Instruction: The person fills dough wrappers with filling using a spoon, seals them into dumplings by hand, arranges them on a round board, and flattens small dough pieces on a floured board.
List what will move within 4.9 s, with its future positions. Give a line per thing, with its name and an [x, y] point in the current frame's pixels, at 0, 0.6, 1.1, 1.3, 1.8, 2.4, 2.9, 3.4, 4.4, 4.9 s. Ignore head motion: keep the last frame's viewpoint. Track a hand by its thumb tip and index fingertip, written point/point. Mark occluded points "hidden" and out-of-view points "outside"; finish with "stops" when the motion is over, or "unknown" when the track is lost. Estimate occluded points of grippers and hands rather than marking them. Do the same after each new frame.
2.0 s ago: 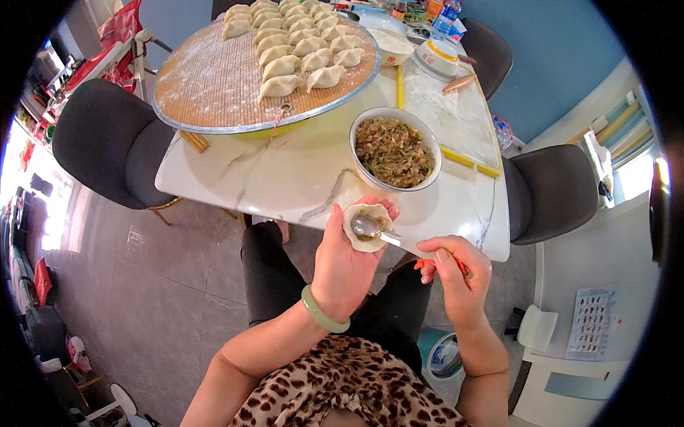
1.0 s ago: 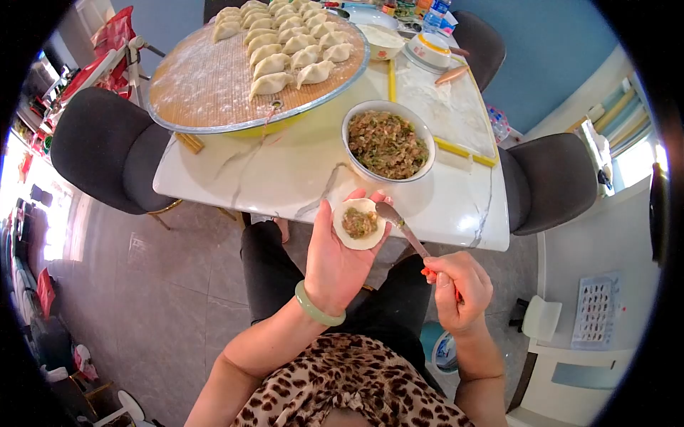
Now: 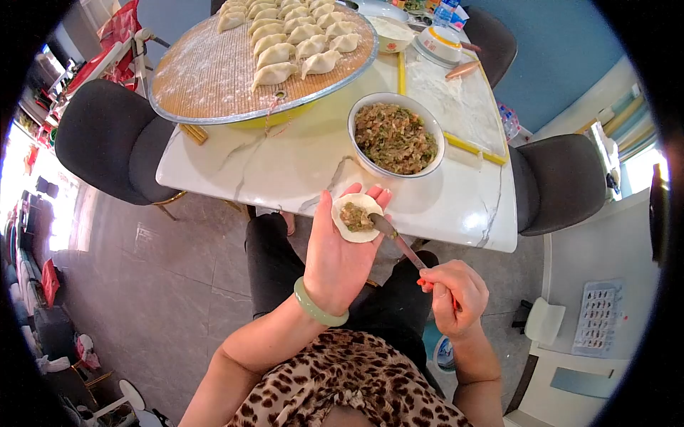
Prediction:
metal spoon with red handle: [406, 249] [402, 236] [397, 236] [408, 229] [411, 169] [421, 176] stops
dumpling wrapper with filling: [357, 218] [351, 209] [355, 214] [356, 216] [356, 220] [388, 249] [395, 278] [396, 280] [386, 255] [384, 253]
left hand: [315, 177]/[351, 170] [314, 174]/[340, 159] [317, 173]/[348, 163] [319, 173]/[352, 163] [312, 173]/[357, 163] [354, 197]/[398, 195] [400, 287]/[418, 242] [393, 278]/[403, 204] [383, 255]/[396, 235] [384, 249]/[394, 232]
right hand: [427, 262]/[418, 256] [438, 231]/[421, 228] [431, 224]/[417, 222] [442, 217]/[428, 218] [426, 185]/[418, 160] [395, 250]/[401, 243] [405, 266]/[417, 257] [392, 267]/[398, 245] [381, 265]/[367, 216] [391, 247]/[388, 229]

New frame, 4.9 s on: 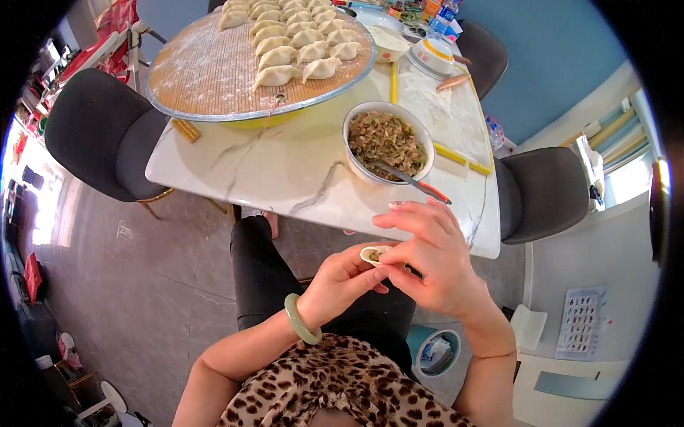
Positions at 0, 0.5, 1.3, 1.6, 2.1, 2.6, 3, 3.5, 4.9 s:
dumpling wrapper with filling: [375, 256] [372, 258] [363, 251] [365, 251] [369, 249] [384, 278] [391, 286] [384, 295] [389, 306]
left hand: [375, 253]/[384, 236] [375, 254]/[380, 248] [365, 249]/[377, 244] [365, 247]/[376, 244] [363, 238]/[371, 212] [377, 276]/[369, 246] [386, 281]/[382, 252] [382, 283]/[374, 261] [384, 298]/[385, 276]
right hand: [383, 250]/[381, 232] [370, 255]/[362, 220] [356, 247]/[347, 218] [355, 240]/[345, 217] [365, 262]/[365, 202] [379, 287]/[381, 230] [392, 284]/[407, 240] [388, 286]/[400, 246] [377, 298]/[377, 254]

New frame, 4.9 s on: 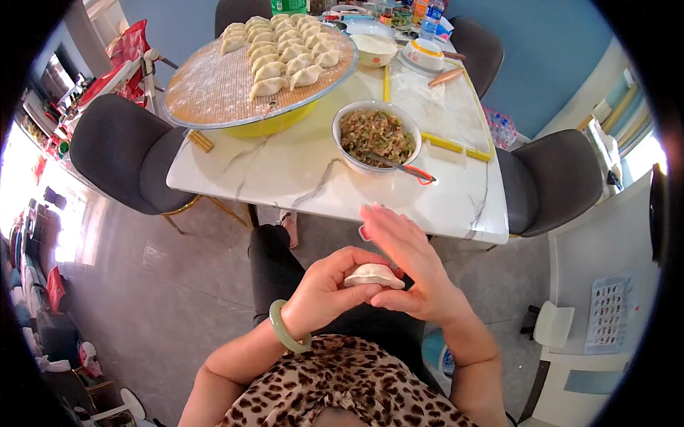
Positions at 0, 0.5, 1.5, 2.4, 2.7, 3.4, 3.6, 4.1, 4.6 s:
dumpling wrapper with filling: [374, 276] [365, 264] [368, 251] [368, 263] [367, 273] [366, 252] [365, 251] [238, 32] [228, 42]
left hand: [370, 270]/[372, 249] [362, 259]/[363, 225] [352, 218]/[362, 222] [353, 225]/[368, 241] [352, 233]/[370, 245] [350, 227]/[366, 231] [354, 239]/[357, 223] [284, 216]/[299, 211] [272, 206]/[286, 202]
right hand: [360, 267]/[356, 223] [354, 262]/[349, 193] [369, 216]/[343, 197] [371, 230]/[347, 219] [366, 234]/[340, 224] [353, 243]/[351, 217] [348, 235]/[347, 214] [239, 27]/[236, 23] [228, 35]/[229, 33]

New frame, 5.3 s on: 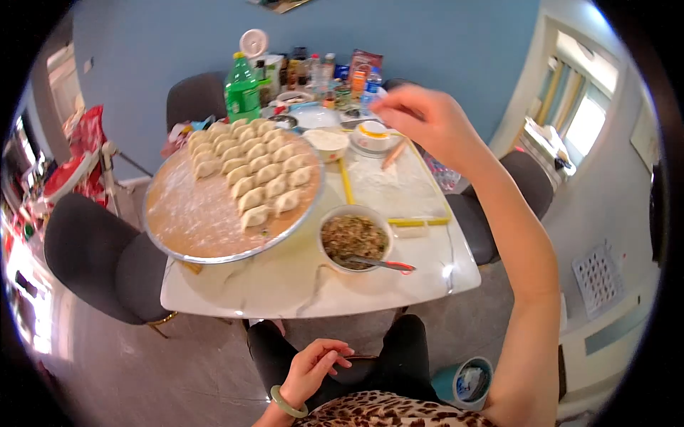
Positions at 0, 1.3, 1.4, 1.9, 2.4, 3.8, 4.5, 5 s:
white bowl with yellow ring: [372, 136] [372, 136] [372, 136] [372, 136] [372, 136] [372, 136] [374, 133] [377, 101]
left hand: [326, 337]/[335, 329] [410, 261]/[416, 275] [411, 256]/[414, 272] [421, 247]/[425, 265] [416, 246]/[422, 267] [417, 194]/[428, 204] [348, 136]/[340, 150] [372, 102]/[371, 105]
right hand: [380, 98]/[371, 94] [442, 262]/[443, 269] [434, 266]/[436, 274] [434, 239]/[437, 262] [427, 248]/[438, 271] [416, 117]/[411, 126] [365, 117]/[354, 120] [371, 99]/[363, 106]

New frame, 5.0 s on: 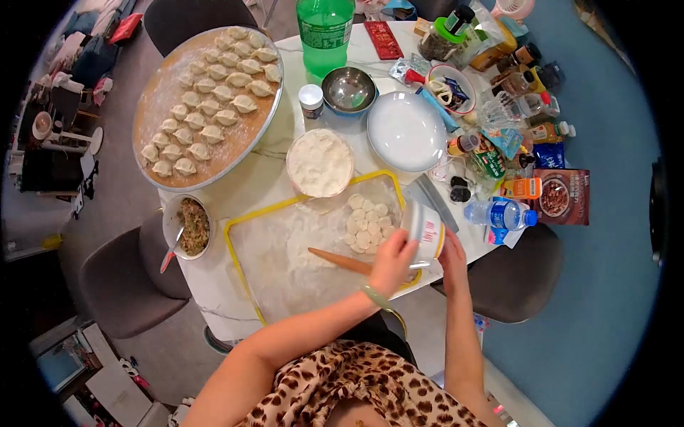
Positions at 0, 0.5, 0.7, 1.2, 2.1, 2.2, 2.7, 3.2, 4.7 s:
white bowl with yellow ring: [423, 233] [447, 248] [439, 228] [444, 209] [445, 200] stops
wooden rolling pin: [344, 262] [344, 262] [344, 262] [360, 268] [359, 277] [342, 285] [268, 249] [266, 241] [278, 241]
left hand: [401, 225]/[402, 224] [438, 276]/[439, 270] [431, 258]/[433, 252] [359, 251]/[365, 239] [333, 269]/[341, 258] [308, 278]/[315, 268] [244, 262]/[235, 248] [244, 257]/[234, 242] [260, 268]/[248, 257]
right hand: [437, 222]/[431, 210] [459, 250]/[449, 241] [447, 233]/[444, 219] [453, 210]/[445, 198] [403, 242]/[396, 235] [404, 232]/[398, 225] [338, 259]/[329, 242] [282, 309]/[270, 280] [390, 232]/[390, 225]

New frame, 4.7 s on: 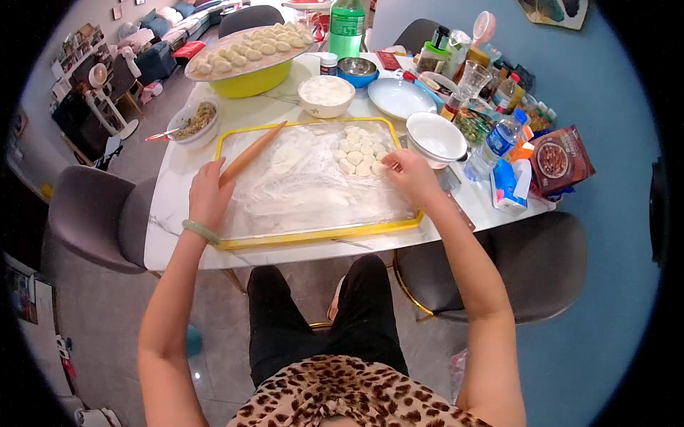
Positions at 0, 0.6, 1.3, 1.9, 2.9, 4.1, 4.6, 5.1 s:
small dough piece: [382, 168] [339, 195] [331, 198] [324, 200] hidden hidden [400, 190] [400, 190]
small dough piece: hidden hidden hidden hidden hidden [358, 170] [334, 191] hidden
left hand: [219, 167]/[213, 141] [184, 188]/[179, 173] [176, 193]/[175, 182] [177, 193]/[178, 184] stops
right hand: [378, 153]/[378, 147] [332, 185]/[331, 176] [278, 201]/[279, 159] [317, 179]/[317, 171] [297, 177]/[296, 144] [354, 160]/[355, 153] [329, 180]/[323, 170] [284, 198]/[285, 160]

